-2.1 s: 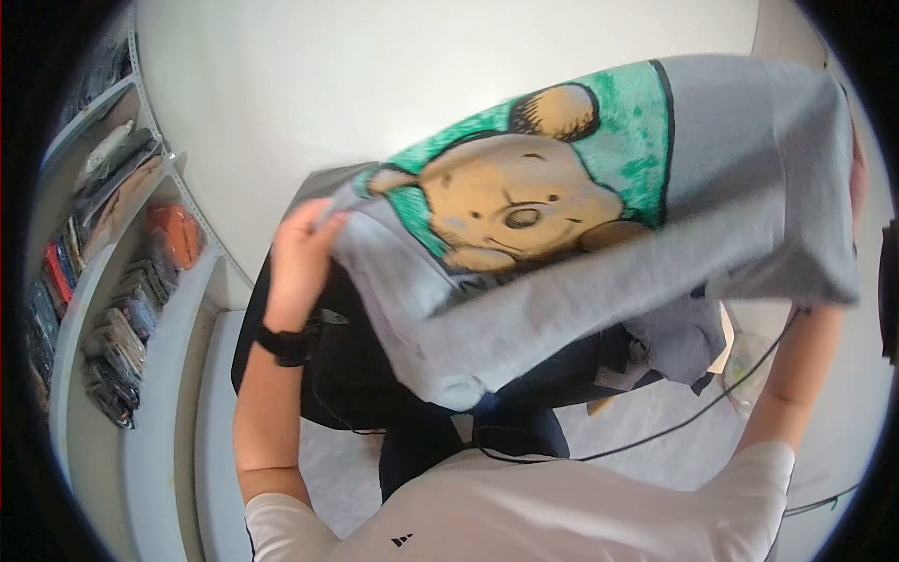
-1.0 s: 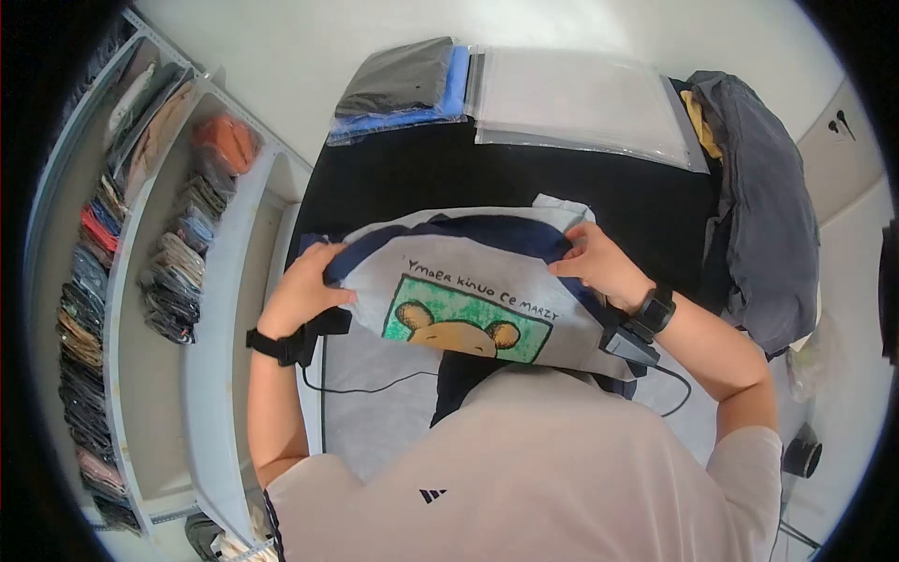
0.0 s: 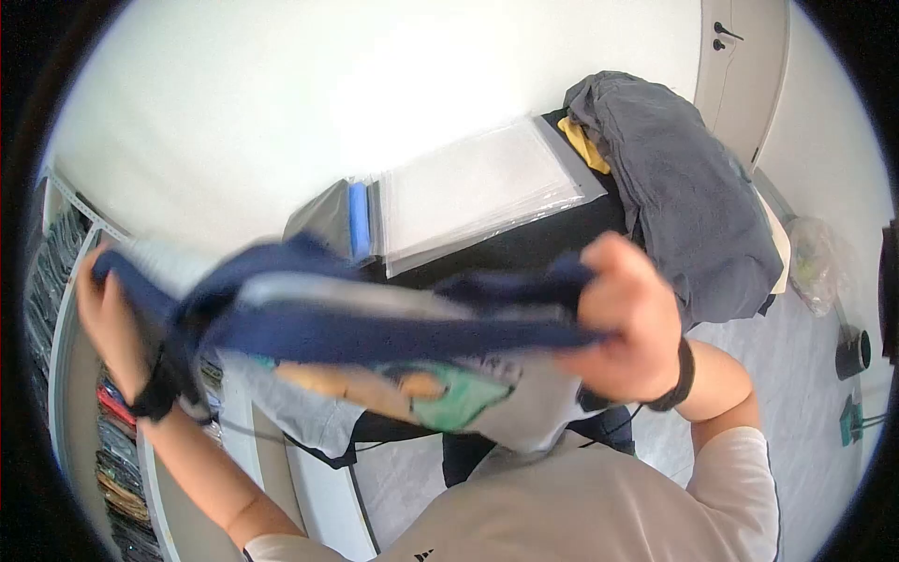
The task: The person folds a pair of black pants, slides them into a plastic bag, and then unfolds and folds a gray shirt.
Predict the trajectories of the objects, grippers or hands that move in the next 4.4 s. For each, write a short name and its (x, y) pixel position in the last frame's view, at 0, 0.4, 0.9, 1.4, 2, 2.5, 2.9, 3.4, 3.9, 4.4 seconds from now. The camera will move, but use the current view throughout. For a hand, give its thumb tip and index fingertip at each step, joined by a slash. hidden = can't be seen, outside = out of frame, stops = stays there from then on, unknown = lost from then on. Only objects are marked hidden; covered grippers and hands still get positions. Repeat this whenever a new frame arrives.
gray and navy bear-print shirt: (386, 351) (497, 256) (502, 274) (499, 274) (493, 286) (469, 289) (469, 310) (457, 326) (448, 332) (448, 350)
left hand: (117, 271)/(113, 253) (364, 116)/(353, 112) (400, 216)/(401, 206) (370, 274)/(371, 270) (385, 346)/(400, 359) (371, 335)/(387, 330) (379, 392)/(392, 398) (330, 409)/(338, 404) (355, 436)/(345, 415) (363, 460)/(361, 439)
right hand: (562, 339)/(571, 320) (631, 182)/(637, 171) (640, 287)/(644, 264) (642, 320)/(643, 315) (637, 334)/(644, 335) (664, 352)/(651, 341) (696, 344)/(676, 333) (646, 416)/(637, 404) (722, 367)/(712, 364) (725, 387)/(724, 380)

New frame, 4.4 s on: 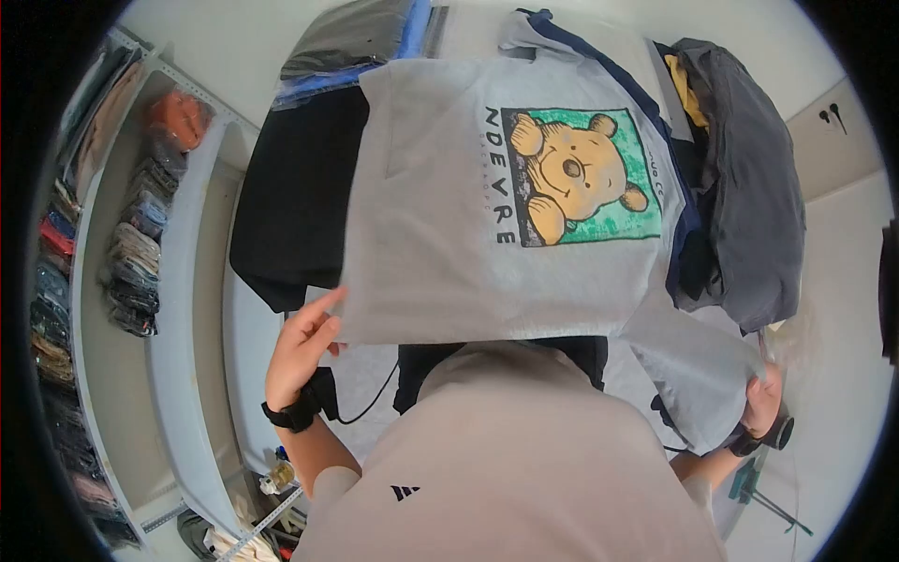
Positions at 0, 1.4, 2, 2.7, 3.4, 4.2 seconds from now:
gray and navy bear-print shirt: (517, 204) (517, 196) (514, 204) (541, 169) (538, 171) (571, 175)
left hand: (335, 319)/(338, 288) (323, 244)/(329, 275) (335, 307)/(355, 298) (319, 239)/(321, 220) (338, 220)/(329, 220) (596, 139)/(578, 149)
right hand: (751, 383)/(744, 375) (740, 382)/(732, 385) (758, 383)/(750, 378) (713, 237)/(706, 226) (692, 216)/(692, 218) (698, 249)/(696, 242)

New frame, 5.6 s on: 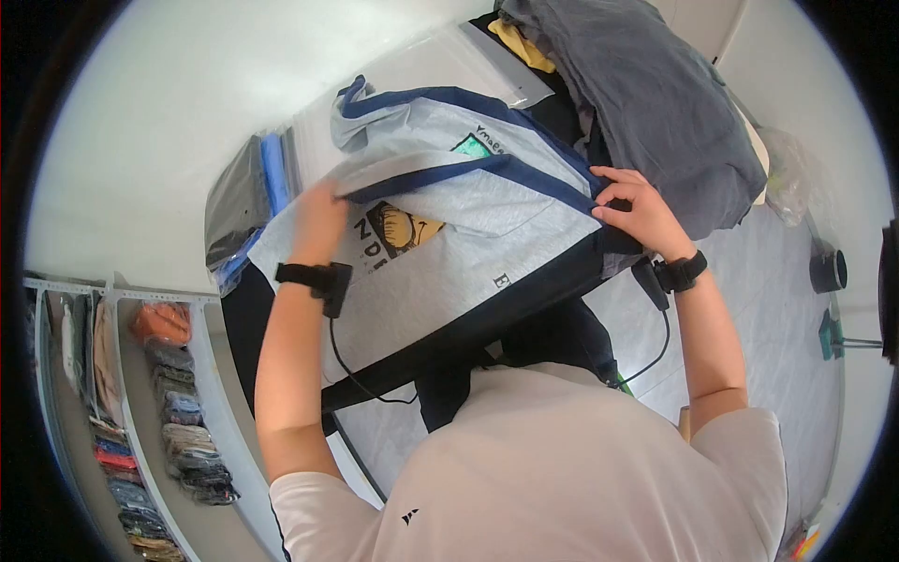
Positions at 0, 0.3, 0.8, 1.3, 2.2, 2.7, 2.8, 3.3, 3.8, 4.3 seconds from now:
gray and navy bear-print shirt: (428, 232) (429, 230) (418, 245) (388, 261) (371, 266) (414, 231) (412, 228) (398, 241) (404, 264) (396, 281)
left hand: (335, 204)/(332, 185) (261, 265)/(268, 234) (329, 357)/(335, 333) (305, 365)/(314, 347) (214, 375)/(215, 346) (243, 258)/(245, 238) (255, 251)/(256, 234) (260, 273)/(259, 258) (269, 316)/(279, 297) (352, 262)/(383, 212)
right hand: (599, 215)/(603, 208) (600, 216)/(602, 208) (601, 215)/(599, 205) (602, 215)/(596, 204) (601, 153)/(591, 141) (388, 81)/(383, 77) (382, 100)/(373, 89) (385, 61)/(381, 68) (462, 168)/(480, 177) (447, 273)/(422, 275)

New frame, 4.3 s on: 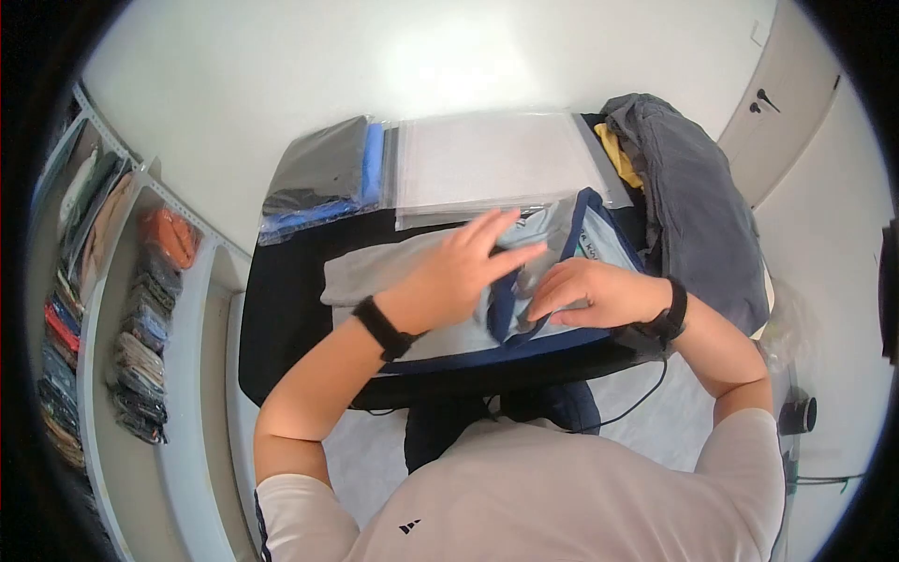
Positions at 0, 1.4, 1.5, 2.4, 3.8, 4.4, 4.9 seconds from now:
gray and navy bear-print shirt: (492, 302) (511, 285) (505, 292) (487, 291) (483, 291) (502, 289) (502, 293)
left hand: (470, 268)/(529, 240) (429, 341)/(441, 314) (352, 263)/(362, 251) (361, 268)/(349, 252) (357, 276)/(364, 272) (400, 323)/(406, 281) (411, 347)/(421, 300)
right hand: (557, 307)/(538, 302) (598, 213)/(587, 211) (596, 213)/(587, 210) (588, 209)/(588, 213) (521, 262)/(501, 252) (593, 184)/(590, 185) (584, 207)/(589, 207)

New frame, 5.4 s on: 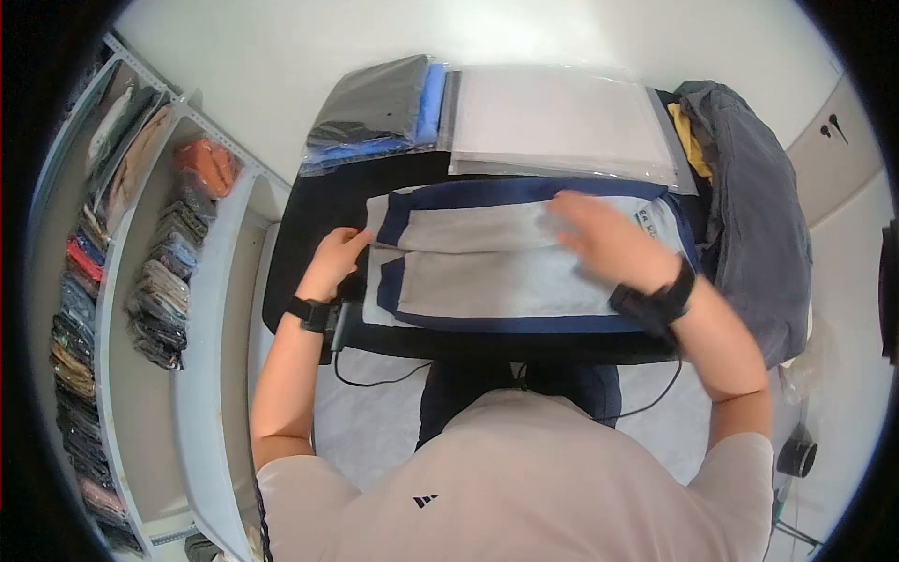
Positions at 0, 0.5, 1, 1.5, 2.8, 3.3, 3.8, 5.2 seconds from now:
gray and navy bear-print shirt: (523, 256) (534, 253) (558, 252) (595, 259) (585, 258) (587, 260) (597, 263) (622, 264)
left hand: (369, 230)/(362, 235) (395, 225)/(397, 240) (423, 194)/(430, 193) (501, 232)/(504, 221) (507, 328)/(530, 299) (539, 259)/(542, 209) (493, 232)/(480, 207) (611, 310)/(622, 257)
right hand: (565, 237)/(554, 205) (490, 301)/(488, 253) (496, 288)/(496, 246) (581, 213)/(557, 217) (581, 289)/(588, 259) (585, 298)/(587, 276) (529, 330)/(554, 271) (652, 297)/(623, 304)

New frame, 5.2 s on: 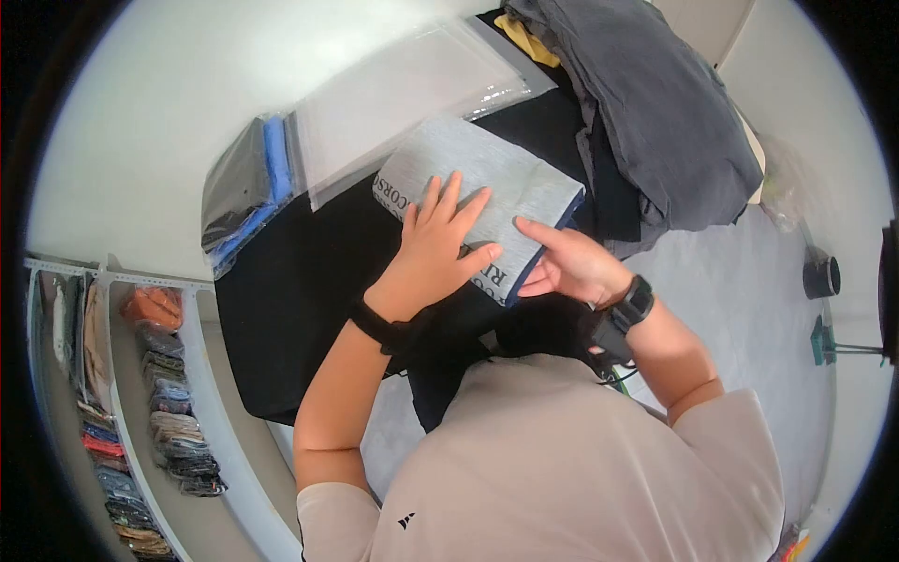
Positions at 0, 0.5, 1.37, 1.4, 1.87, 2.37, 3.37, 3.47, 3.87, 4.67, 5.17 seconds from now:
gray and navy bear-print shirt: (480, 204) (470, 211) (465, 205) (464, 204) (466, 207) (478, 181) (434, 248) (428, 251) (421, 286) (454, 270) (453, 271)
left hand: (493, 254)/(480, 197) (501, 297)/(510, 238) (500, 302)/(520, 266) (499, 304)/(519, 271) (406, 213)/(427, 206) (419, 261)/(463, 210) (471, 315)/(482, 271) (457, 313)/(465, 272) (452, 366)/(458, 335) (443, 206)/(428, 222) (431, 207)/(417, 225)
right hand: (528, 218)/(506, 240) (538, 199)/(533, 170) (563, 243)/(546, 237) (565, 244)/(549, 238) (545, 238)/(528, 217) (494, 199)/(472, 167) (538, 295)/(491, 262) (531, 267)/(490, 250) (487, 268)/(482, 251) (422, 182)/(421, 184) (420, 183)/(418, 184)

